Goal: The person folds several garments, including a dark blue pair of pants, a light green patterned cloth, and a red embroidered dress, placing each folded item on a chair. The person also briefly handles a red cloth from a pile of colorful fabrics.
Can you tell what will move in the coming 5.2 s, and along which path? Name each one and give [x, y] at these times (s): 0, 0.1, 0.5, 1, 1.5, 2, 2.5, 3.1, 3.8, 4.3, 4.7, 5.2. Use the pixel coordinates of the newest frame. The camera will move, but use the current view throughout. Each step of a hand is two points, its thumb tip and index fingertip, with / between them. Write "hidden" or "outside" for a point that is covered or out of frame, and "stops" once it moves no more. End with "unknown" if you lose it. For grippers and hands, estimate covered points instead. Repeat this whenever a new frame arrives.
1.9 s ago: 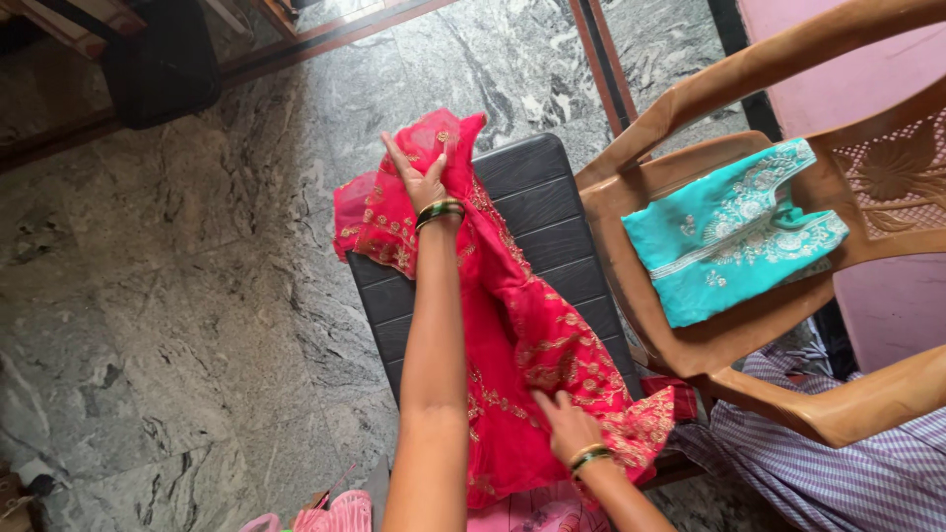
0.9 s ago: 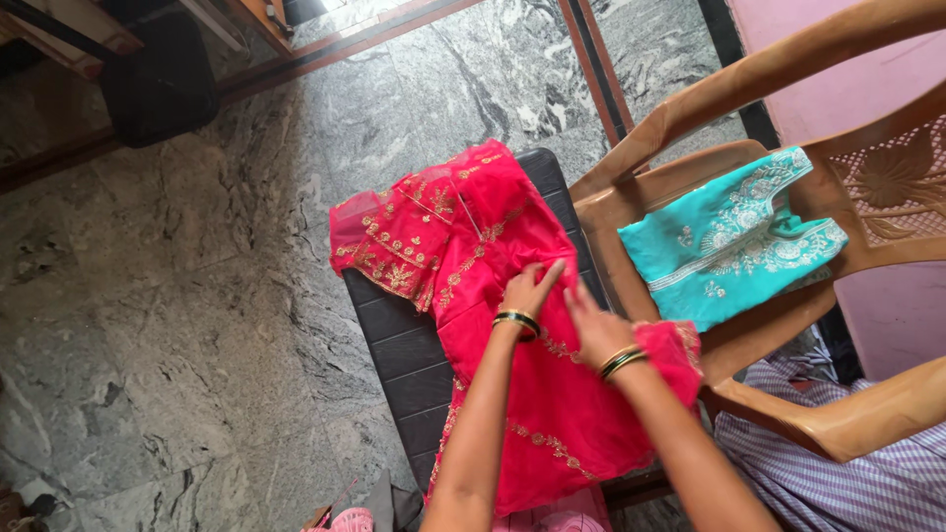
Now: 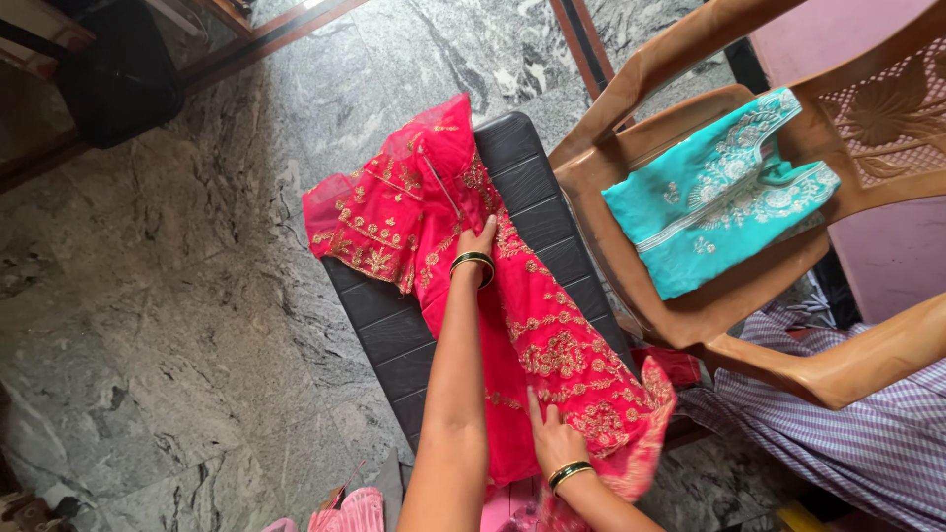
red embroidered dress: [503, 296] [499, 294] [491, 299] [482, 296] [472, 303] [463, 306] [463, 308] [487, 308] [475, 297] [463, 312] [472, 310] [461, 300]
left hand: [494, 216]/[484, 235] [495, 210]/[474, 229] [444, 156]/[456, 180] [434, 170]/[449, 165] [318, 216]/[324, 210] [334, 203]/[346, 210] [356, 246]/[346, 229] [486, 336]/[522, 285] [472, 226]/[457, 184] [310, 278]/[344, 291] [309, 250]/[297, 248] [234, 237]/[248, 220]
right hand: [550, 428]/[537, 387] [552, 426]/[540, 388] [549, 456]/[533, 404] [495, 331]/[500, 285] [482, 304]/[487, 260] [483, 266]/[491, 240] [491, 268]/[497, 241] [570, 265]/[571, 246] [489, 332]/[487, 293] [482, 323]/[487, 284] [480, 317]/[487, 286] [474, 307]/[481, 272]

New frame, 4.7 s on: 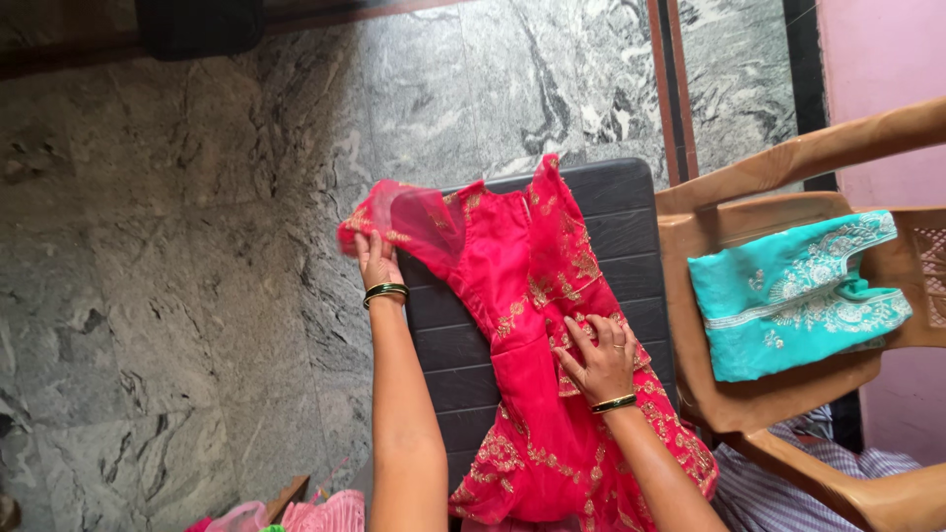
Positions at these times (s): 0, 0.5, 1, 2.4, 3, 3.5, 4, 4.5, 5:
red embroidered dress: [540, 340] [539, 330] [545, 336] [543, 319] [553, 335] [550, 340] [542, 348] [538, 330] [541, 341]
left hand: [374, 233]/[356, 227] [317, 204]/[331, 188] [525, 268]/[517, 242] [471, 189]/[463, 192] [444, 350]/[432, 336] [503, 471]/[465, 450] [486, 457]/[465, 442] [507, 486]/[484, 475] [528, 483]/[477, 466]
right hand: [556, 352]/[570, 321] [551, 340]/[566, 305] [567, 330]/[572, 302] [603, 318]/[606, 278] [614, 367]/[647, 321] [603, 471]/[622, 436] [569, 479]/[570, 465] [550, 502]/[552, 460] [564, 528]/[563, 499]

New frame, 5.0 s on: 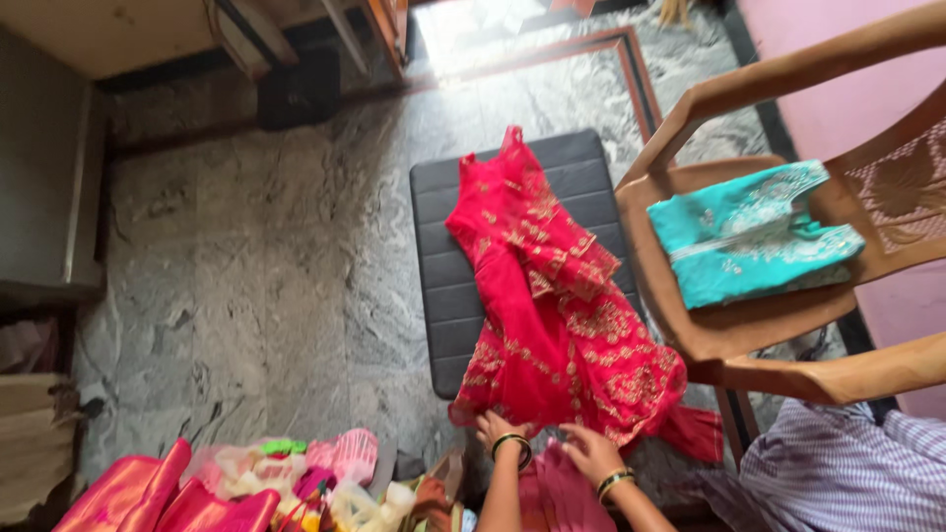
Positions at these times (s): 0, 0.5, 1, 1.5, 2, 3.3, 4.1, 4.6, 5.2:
red embroidered dress: [535, 281] [537, 301] [550, 301] [554, 293] [567, 286] [560, 280] [543, 286] [539, 280] [542, 273]
left hand: [531, 416]/[486, 403] [523, 414]/[507, 419] [538, 379]/[544, 389] [522, 310]/[494, 310] [524, 282]/[515, 272] [516, 246]/[474, 245] [489, 228]/[462, 220] [504, 285]/[477, 281] [535, 265]/[512, 244]
right hand: [561, 443]/[560, 421] [555, 460]/[567, 414] [571, 416]/[581, 395] [619, 397]/[626, 378] [582, 415]/[564, 391] [613, 375]/[608, 321] [592, 369]/[566, 328] [527, 286]/[508, 258] [541, 256]/[535, 251]

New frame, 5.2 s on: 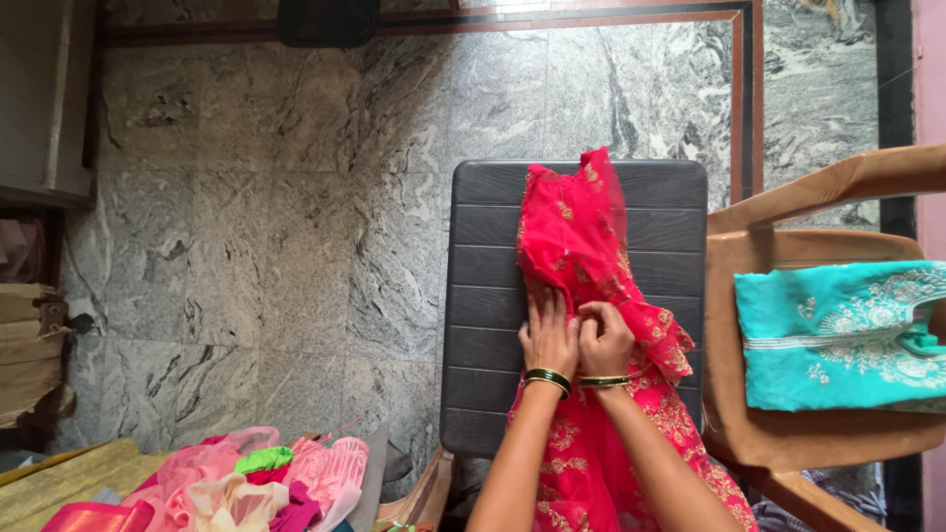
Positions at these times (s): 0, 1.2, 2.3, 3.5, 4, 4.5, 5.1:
red embroidered dress: [584, 337] [591, 326] [604, 334] [605, 345] [606, 341] [605, 332] [593, 329]
left hand: [577, 322]/[555, 287] [589, 321]/[563, 279] [585, 326]/[602, 285] [582, 324]/[588, 296] [586, 325]/[595, 291] [587, 327]/[598, 288] [576, 322]/[582, 290]
right hand: [589, 317]/[582, 307] [592, 264]/[576, 230] [635, 308]/[675, 266] [626, 351]/[645, 329] [659, 324]/[672, 312] [652, 336]/[636, 290] [583, 348]/[572, 321]

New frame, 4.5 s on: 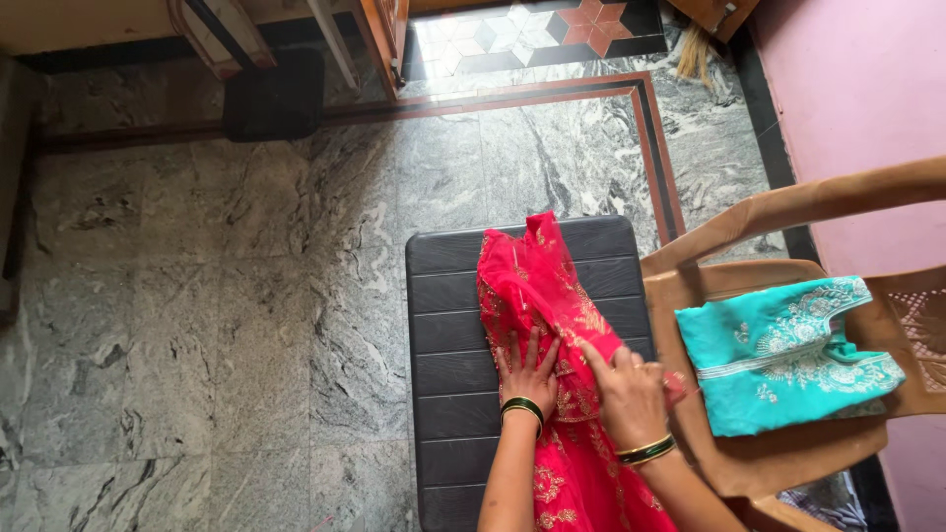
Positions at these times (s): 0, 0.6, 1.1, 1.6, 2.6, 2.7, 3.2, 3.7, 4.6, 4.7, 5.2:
red embroidered dress: [569, 377] [559, 376] [554, 376] [555, 377] [553, 370] [556, 371] [554, 385] [565, 406] [555, 399] [554, 396] [557, 406]
left hand: [553, 375]/[556, 336] [544, 373]/[544, 340] [505, 354]/[501, 333] [551, 314]/[540, 280] [543, 297]/[533, 255] [529, 305]/[518, 270] [560, 464]/[521, 416] outside/[466, 505] outside/[477, 522] outside/[472, 517] outside/[510, 513]
right hand: [609, 373]/[587, 331] [552, 396]/[537, 370] [516, 382]/[526, 340] [517, 383]/[526, 343] [510, 375]/[522, 334] [511, 375]/[523, 334] [537, 379]/[542, 338] [676, 528]/[706, 471] [639, 525]/[690, 492] [634, 523]/[689, 485] outside/[635, 531]

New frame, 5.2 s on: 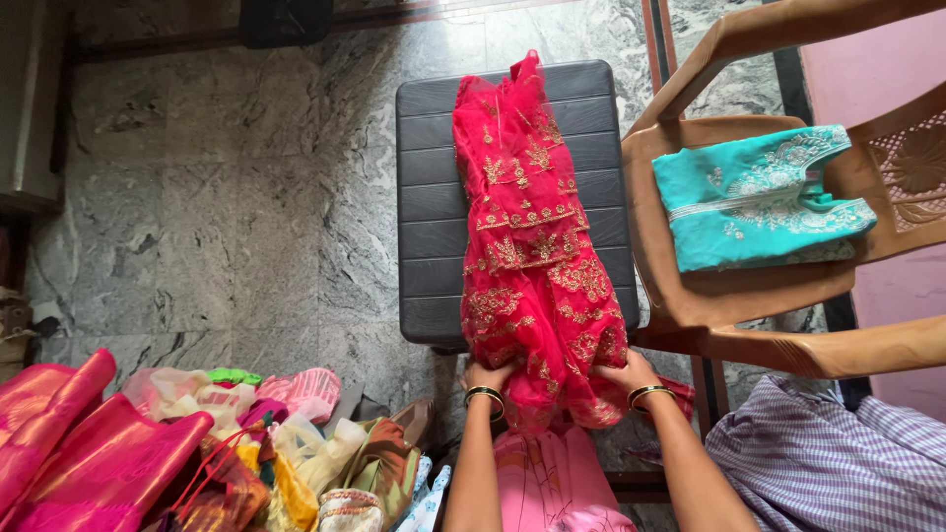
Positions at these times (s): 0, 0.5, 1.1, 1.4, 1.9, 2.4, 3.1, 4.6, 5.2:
red embroidered dress: [532, 248] [535, 262] [527, 246] [528, 245] [517, 213] [496, 156] [517, 175] [511, 166] [506, 158]
left hand: [523, 362]/[487, 349] [533, 370]/[493, 353] [546, 312]/[487, 276] [526, 309]/[526, 312] [471, 260]/[489, 258] [516, 193]/[499, 156] [519, 155]/[509, 116] [527, 114]/[503, 96] [504, 130]/[493, 110]
right hand: [592, 370]/[597, 357] [594, 369]/[628, 326] [586, 429]/[553, 336] [554, 391]/[530, 337] [560, 250]/[560, 224] [529, 120]/[531, 117] [582, 71]/[585, 74] [508, 162]/[504, 153] [520, 147]/[527, 118]

